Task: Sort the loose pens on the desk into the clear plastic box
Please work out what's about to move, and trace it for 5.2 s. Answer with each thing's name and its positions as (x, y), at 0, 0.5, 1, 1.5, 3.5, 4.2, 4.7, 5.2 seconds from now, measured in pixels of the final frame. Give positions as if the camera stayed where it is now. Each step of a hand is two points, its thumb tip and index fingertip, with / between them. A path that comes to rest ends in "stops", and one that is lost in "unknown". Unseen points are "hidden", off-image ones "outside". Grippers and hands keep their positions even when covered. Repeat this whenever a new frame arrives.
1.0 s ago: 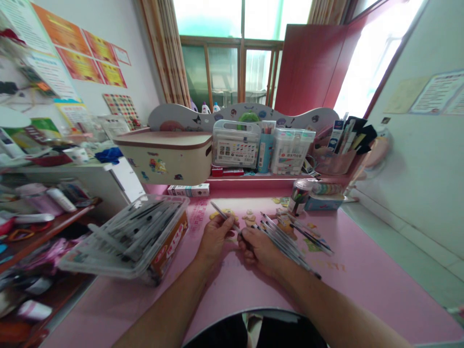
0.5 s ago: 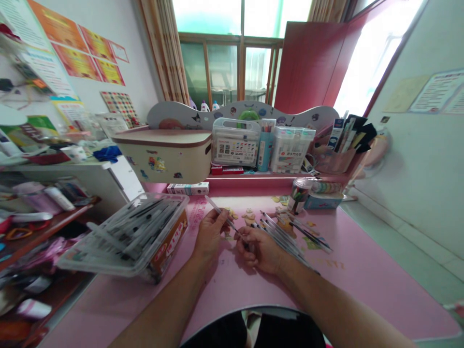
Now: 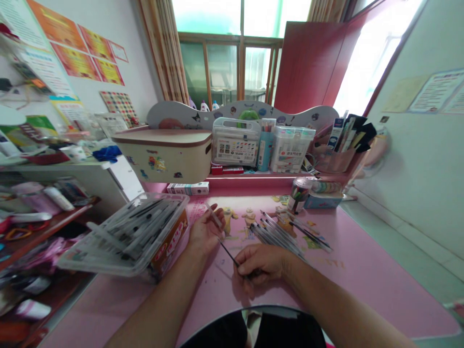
translucent gel pen: (215, 219) (233, 229) (229, 237) (237, 244) hidden hidden hidden hidden
left hand: (213, 213)/(214, 206) (241, 222)/(241, 223) (233, 224)/(232, 221) (241, 229)/(244, 223) unknown
right hand: (240, 274)/(241, 281) (236, 233)/(237, 242) (250, 229)/(248, 224) (242, 236)/(232, 219) (247, 240)/(237, 223) (245, 241)/(236, 225) (244, 242)/(235, 226) (247, 236)/(236, 224)

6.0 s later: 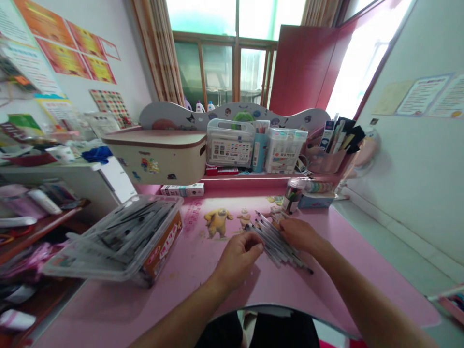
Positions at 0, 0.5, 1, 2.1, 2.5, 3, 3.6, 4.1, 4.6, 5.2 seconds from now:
translucent gel pen: hidden (261, 217) (222, 229) (233, 227) (232, 227) (230, 224) (223, 250) (225, 221) stops
left hand: (263, 248)/(265, 251) (254, 236)/(248, 226) (226, 217)/(227, 227) (241, 224)/(244, 227) (241, 223)/(244, 231) (234, 219)/(237, 225) (240, 238)/(240, 236) (236, 221)/(238, 223) (233, 219)/(235, 223) (233, 219)/(234, 225)
right hand: (285, 230)/(281, 233) (275, 227)/(276, 230) (252, 240)/(247, 235) (237, 245)/(236, 246) (239, 237)/(246, 242) (240, 235)/(237, 246) (248, 223)/(251, 242) (244, 227)/(249, 237) (243, 229)/(246, 237) (243, 231)/(246, 241)

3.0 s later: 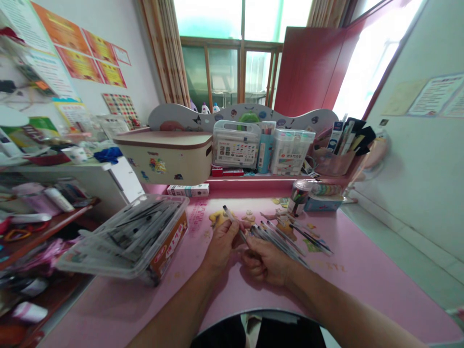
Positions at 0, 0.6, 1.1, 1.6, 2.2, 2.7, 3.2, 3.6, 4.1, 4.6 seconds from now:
translucent gel pen: (235, 225) (228, 252) (230, 222) (230, 223) (230, 222) (229, 223) (225, 220) (229, 222) (215, 225) (234, 238)
left hand: (240, 220)/(242, 227) (246, 239)/(245, 238) (241, 222)/(244, 225) (238, 220)/(240, 224) (238, 220)/(239, 226) (238, 219)/(238, 226) (232, 215)/(233, 223) (235, 217)/(234, 219) (217, 223)/(216, 214) (237, 225)/(238, 228)
right hand: (246, 236)/(242, 248) (253, 224)/(256, 244) (249, 229)/(254, 239) (248, 231)/(251, 238) (248, 233)/(251, 242) (246, 239)/(251, 239) (245, 242)/(252, 240) (245, 242)/(247, 244) (249, 249)/(254, 248) (253, 241)/(253, 235)

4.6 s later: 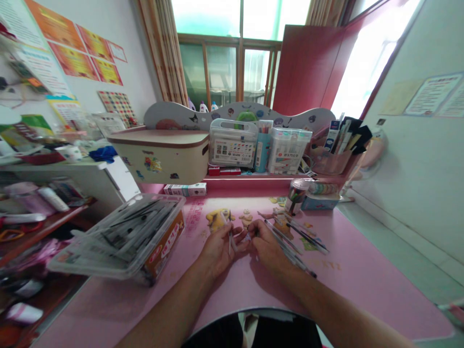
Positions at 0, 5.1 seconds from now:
left hand: (233, 224)/(235, 227) (141, 190)/(151, 186)
right hand: (250, 240)/(250, 234) (252, 242)/(241, 225)

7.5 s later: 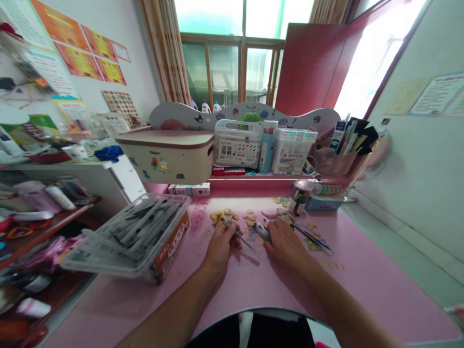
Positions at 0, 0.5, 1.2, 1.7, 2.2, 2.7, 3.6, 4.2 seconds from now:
left hand: (239, 222)/(238, 230) (243, 230)/(239, 226) (248, 232)/(246, 231) (240, 224)/(235, 216) (234, 219)/(236, 221) (229, 217)/(235, 221) (246, 228)/(244, 233) (246, 227)/(244, 230)
right hand: (269, 241)/(268, 231) (268, 231)/(265, 225) (246, 242)/(243, 245) (245, 248)/(251, 250) (247, 243)/(247, 253) (245, 243)/(249, 253) (245, 242)/(246, 247) (245, 238)/(253, 252)

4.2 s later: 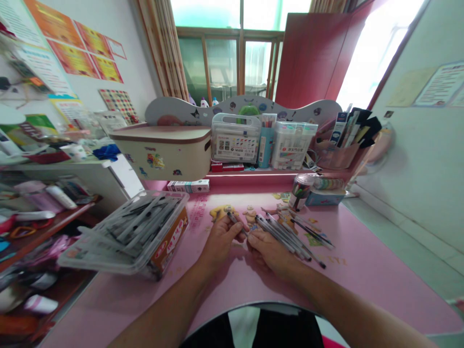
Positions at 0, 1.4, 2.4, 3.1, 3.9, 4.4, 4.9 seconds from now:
translucent gel pen: (240, 226) (234, 229) (240, 241) (234, 221) (235, 221) (234, 221) (229, 221)
left hand: (245, 222)/(243, 226) (234, 214)/(232, 214) (251, 244)/(252, 228) (236, 217)/(238, 221) (240, 218)/(240, 222) (240, 218)/(240, 222) (235, 216)/(235, 222)
right hand: (244, 234)/(253, 247) (249, 230)/(246, 234) (258, 220)/(264, 234) (254, 227)/(253, 232) (254, 225)/(254, 233) (249, 232)/(256, 235) (250, 242)/(254, 240)

